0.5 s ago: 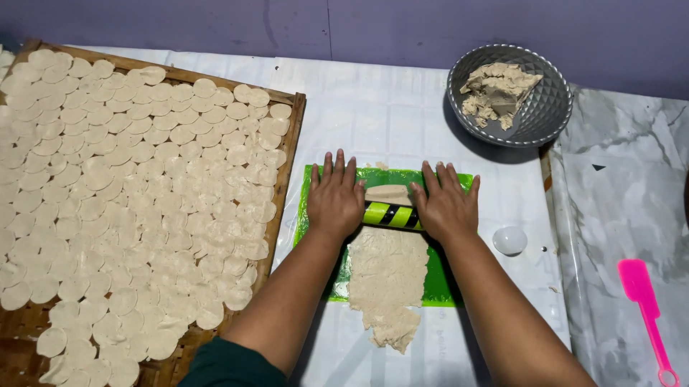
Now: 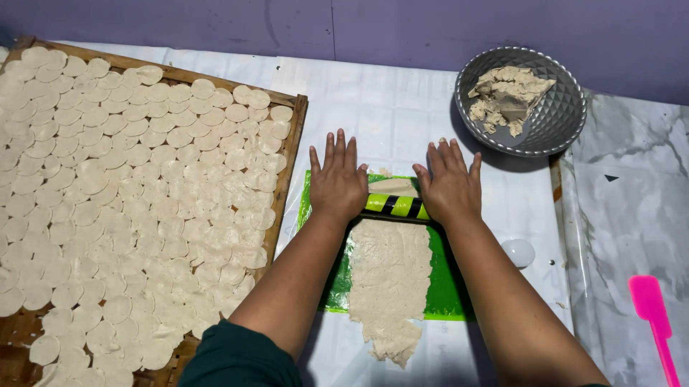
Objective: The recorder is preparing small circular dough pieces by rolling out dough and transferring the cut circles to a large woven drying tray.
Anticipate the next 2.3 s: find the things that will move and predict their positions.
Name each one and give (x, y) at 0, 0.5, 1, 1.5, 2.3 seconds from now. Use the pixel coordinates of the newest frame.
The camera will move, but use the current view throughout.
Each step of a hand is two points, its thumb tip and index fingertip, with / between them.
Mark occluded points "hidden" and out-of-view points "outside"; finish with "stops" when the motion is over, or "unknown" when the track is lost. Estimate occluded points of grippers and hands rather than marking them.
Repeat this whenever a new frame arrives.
green and black striped rolling pin: (395, 206) (386, 239) (389, 220) (395, 188) (383, 192)
left hand: (363, 166)/(349, 138) (355, 240)/(345, 208) (362, 205)/(349, 175) (366, 149)/(353, 126) (330, 185)/(327, 153)
right hand: (417, 166)/(433, 145) (410, 246)/(431, 213) (410, 214)/(430, 184) (412, 149)/(430, 130) (422, 221)/(425, 190)

